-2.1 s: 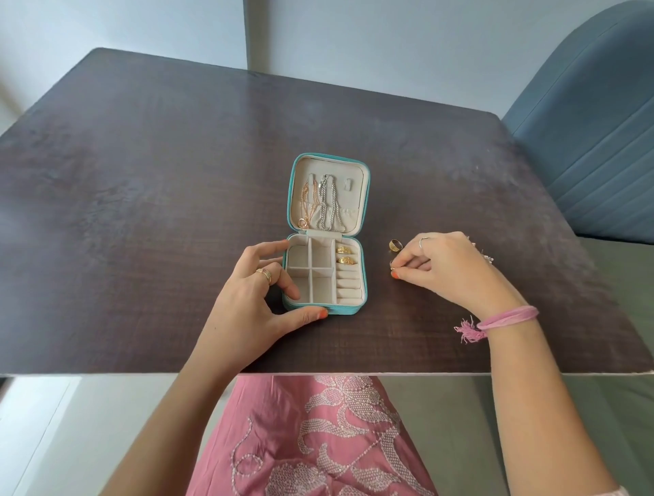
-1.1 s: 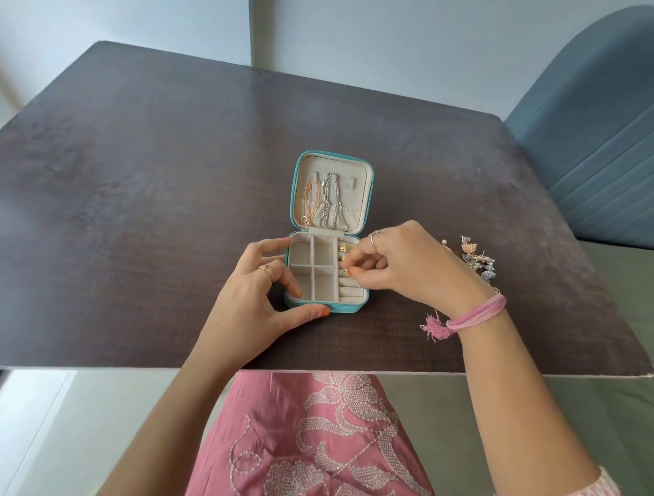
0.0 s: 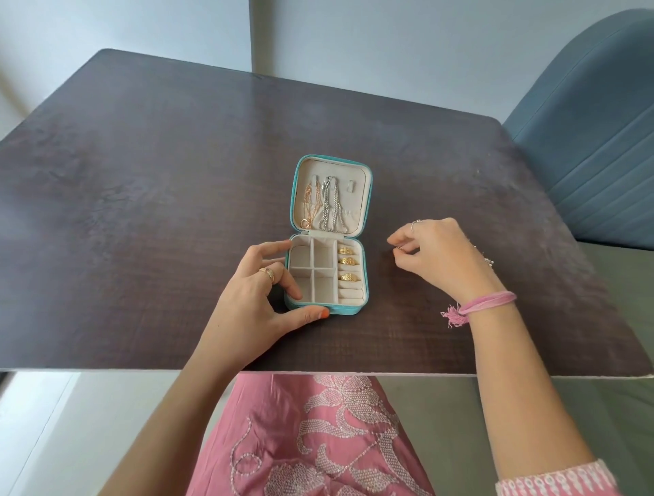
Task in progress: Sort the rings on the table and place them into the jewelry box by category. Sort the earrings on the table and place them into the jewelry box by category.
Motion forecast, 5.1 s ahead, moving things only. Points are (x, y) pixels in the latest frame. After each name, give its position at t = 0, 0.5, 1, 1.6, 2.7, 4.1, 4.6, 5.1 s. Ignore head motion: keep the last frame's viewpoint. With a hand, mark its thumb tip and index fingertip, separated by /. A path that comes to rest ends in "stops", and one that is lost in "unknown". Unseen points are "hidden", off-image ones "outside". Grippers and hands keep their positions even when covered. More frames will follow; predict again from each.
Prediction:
gold ring: (395, 246) (347, 286) (346, 285) (344, 286) (356, 264) stops
rose-gold drop earring: (467, 248) (467, 248) (467, 248) (467, 248) (467, 248) (467, 248) (475, 247) (494, 223)
left hand: (326, 318)/(296, 304) (323, 319)/(295, 303) (325, 318)/(295, 302) (324, 319)/(296, 303) (318, 286)/(308, 292) (467, 242)/(471, 232) (476, 250)/(477, 231) (502, 231)/(496, 208)
right hand: (400, 250)/(387, 242) (353, 295)/(345, 282) (353, 287)/(346, 281) (356, 292)/(351, 287) (427, 300)/(412, 291) (502, 256)/(490, 249) (492, 245)/(496, 239) (523, 214)/(527, 204)

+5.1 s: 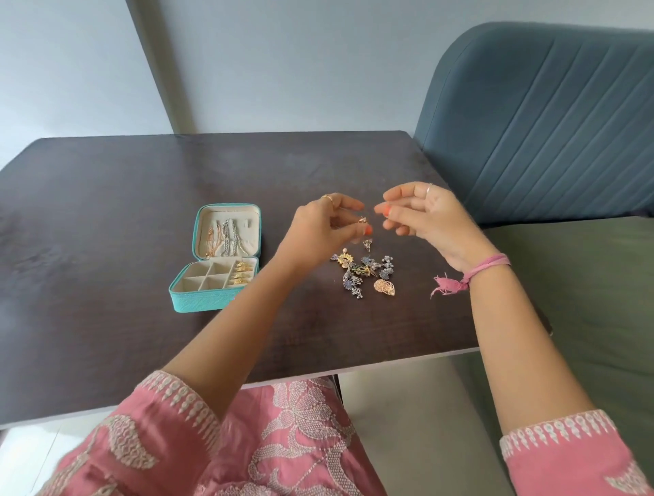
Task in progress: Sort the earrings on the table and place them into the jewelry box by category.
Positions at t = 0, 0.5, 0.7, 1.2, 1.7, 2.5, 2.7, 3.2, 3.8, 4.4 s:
rose-gold drop earring: (364, 224) (291, 240) (280, 246) (276, 252) (275, 255) (269, 245) (271, 242) (278, 234) (284, 239) (284, 237)
rose-gold drop earring: (384, 287) (385, 295) (385, 295) (386, 275) (360, 252) (322, 249) (317, 243) (302, 233) (295, 241) (295, 240)
left hand: (369, 229)/(362, 211) (300, 234)/(301, 221) (287, 239)/(289, 229) (277, 237)/(284, 228) (274, 238)/(282, 233) (274, 231)/(277, 223) (275, 226)/(278, 220) (283, 222)/(283, 217) (275, 223)/(284, 226) (297, 210)/(302, 211)
right hand: (384, 211)/(385, 201) (397, 304)/(377, 296) (393, 302)/(375, 293) (389, 279)/(387, 274) (366, 235)/(358, 229) (326, 231)/(319, 226) (320, 224)/(313, 222) (305, 219)/(300, 217) (300, 231)/(296, 230) (329, 214)/(322, 213)

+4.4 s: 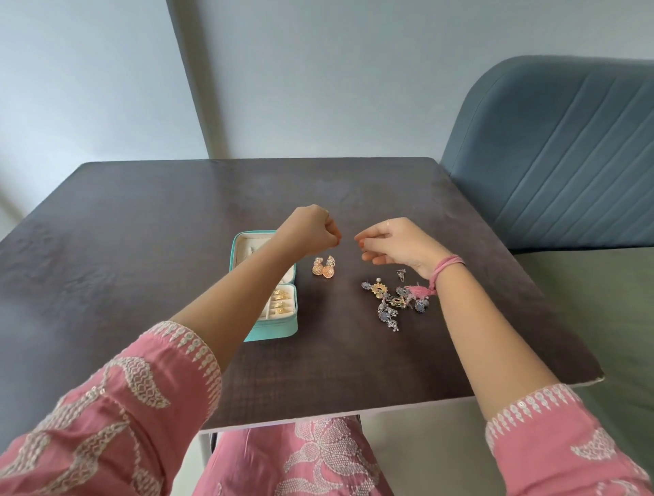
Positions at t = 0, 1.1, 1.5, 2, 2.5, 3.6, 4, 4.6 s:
silver dangling chain earring: (404, 292) (399, 289) (410, 267) (408, 263) (402, 253) (399, 261) (414, 273) (421, 279)
silver dangling chain earring: (421, 305) (421, 305) (421, 305) (421, 305) (423, 303) (426, 293) (433, 286) (436, 288)
left hand: (332, 238)/(337, 239) (377, 270)/(382, 273) (406, 267)/(413, 255) (420, 248)/(416, 237) (416, 247)/(415, 235) (402, 267)/(407, 248) (416, 289)/(421, 266) (432, 280)/(434, 268)
right hand: (363, 243)/(357, 242) (402, 285)/(394, 281) (419, 255)/(423, 248) (419, 242)/(429, 238) (431, 300)/(421, 292) (435, 279)/(430, 280) (435, 276)/(427, 277) (438, 275)/(429, 274)

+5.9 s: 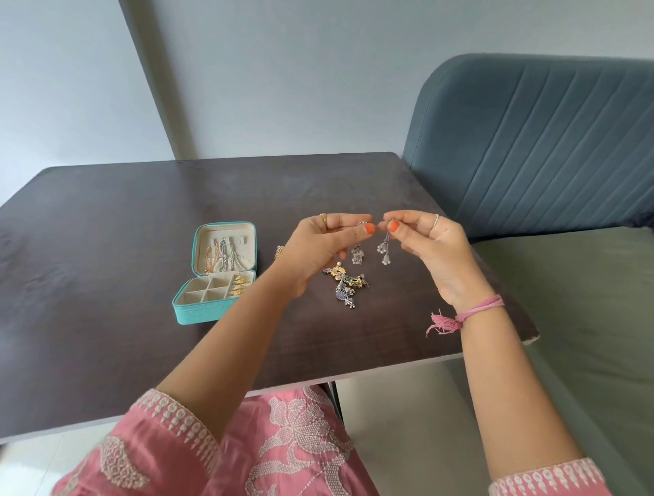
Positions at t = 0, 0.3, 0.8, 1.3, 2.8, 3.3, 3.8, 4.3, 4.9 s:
silver dangling chain earring: (358, 245) (345, 248) (307, 252) (287, 283) (285, 291) stops
silver dangling chain earring: (385, 245) (379, 247) (339, 251) (298, 279) (297, 296) stops
green and gold pearl earring: (354, 281) (354, 281) (354, 281) (354, 281) (354, 281) (356, 281) (380, 268) (379, 261) (384, 248)
small triangular earring: (363, 281) (363, 281) (363, 281) (363, 281) (363, 281) (375, 281) (387, 280) stops
left hand: (369, 228)/(371, 222) (352, 228)/(357, 225) (312, 235)/(314, 230) (289, 266)/(292, 259) (317, 256)/(324, 254) (329, 265)/(344, 263) (347, 263)/(349, 263) (369, 259)/(381, 251) (379, 241)/(376, 237)
right hand: (391, 224)/(387, 216) (381, 224)/(378, 218) (346, 235)/(339, 227) (303, 263)/(294, 258) (358, 246)/(351, 240) (357, 288)/(351, 277) (387, 266)/(380, 262) (389, 259)/(379, 257) (388, 244)/(388, 228)

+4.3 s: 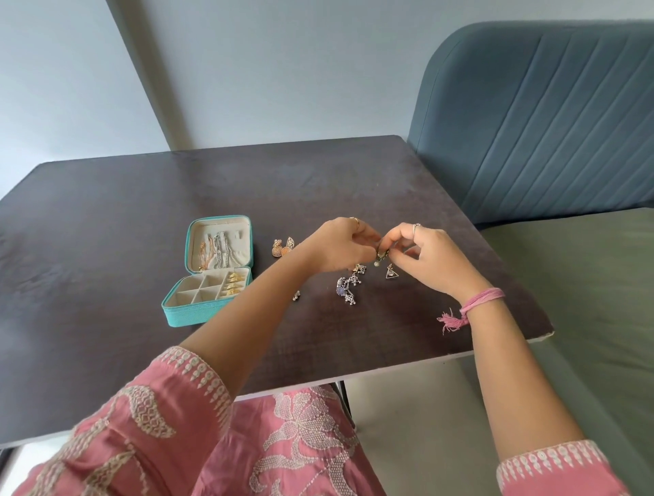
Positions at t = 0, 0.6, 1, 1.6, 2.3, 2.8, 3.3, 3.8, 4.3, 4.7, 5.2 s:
green and gold pearl earring: (380, 255) (385, 241) (381, 243) (377, 246) (346, 223) (342, 228) (346, 237) (342, 246) (338, 247) (336, 247) (336, 254)
green and gold pearl earring: (346, 265) (346, 265) (346, 265) (346, 265) (346, 265) (350, 261) (359, 263) (357, 253) (360, 250) (348, 246) (348, 253)
blue and silver drop earring: (334, 263) (334, 263) (334, 263) (334, 263) (334, 263) (334, 263) (359, 274) (361, 263) (372, 255) (372, 267) (358, 257)
left hand: (370, 252)/(383, 244) (380, 234)/(377, 229) (377, 237)/(377, 239) (374, 242)/(374, 232) (347, 217)/(349, 208) (343, 219)/(345, 214) (349, 228)/(348, 223) (349, 248)/(350, 242) (363, 252)/(361, 244) (350, 246)/(349, 238) (350, 255)/(350, 247)
right hand: (392, 252)/(381, 251) (390, 236)/(389, 220) (386, 239)/(383, 225) (380, 241)/(385, 220) (365, 246)/(356, 243) (359, 267)/(355, 264) (373, 262)/(367, 263) (372, 263)/(369, 261) (376, 257)/(369, 249) (374, 271)/(370, 267) (371, 256)/(365, 252)

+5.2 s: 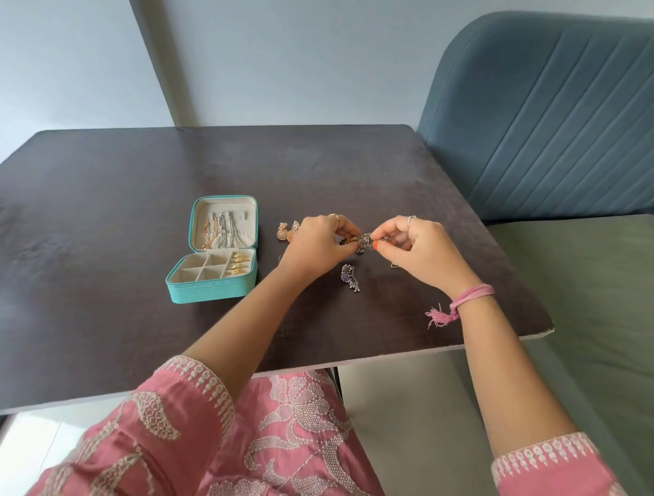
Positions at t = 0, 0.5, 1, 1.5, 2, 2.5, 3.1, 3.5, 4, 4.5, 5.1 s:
green and gold pearl earring: (343, 240) (345, 239) (346, 236) (344, 236) (344, 234) (343, 217) (340, 226) (346, 226) (338, 240) (322, 213) (321, 220)
green and gold pearl earring: (355, 240) (357, 238) (357, 235) (355, 234) (355, 232) (351, 218) (349, 221) (356, 218) (348, 233) (359, 207) (351, 220)
blue and silver drop earring: (366, 243) (368, 253) (364, 256) (364, 257) (360, 265) (358, 266) (355, 259) stops
blue and silver drop earring: (349, 277) (349, 277) (349, 277) (349, 277) (349, 277) (349, 277) (386, 264) (376, 264) stops
left hand: (356, 242)/(356, 234) (360, 239)/(359, 231) (362, 236)/(359, 227) (360, 236)/(356, 228) (359, 231)/(356, 224) (356, 213)/(344, 208) (348, 215)/(340, 210) (354, 217)/(352, 211) (352, 235)/(360, 229) (322, 207)/(326, 198) (322, 212)/(327, 205)
right hand: (378, 244)/(372, 239) (380, 254)/(371, 248) (365, 245)/(368, 240) (371, 244)/(371, 246) (366, 259)/(364, 262) (365, 263)/(363, 261) (369, 263)/(362, 260) (367, 221)/(352, 203) (357, 229)/(347, 219) (368, 199)/(369, 192) (353, 204)/(345, 197)

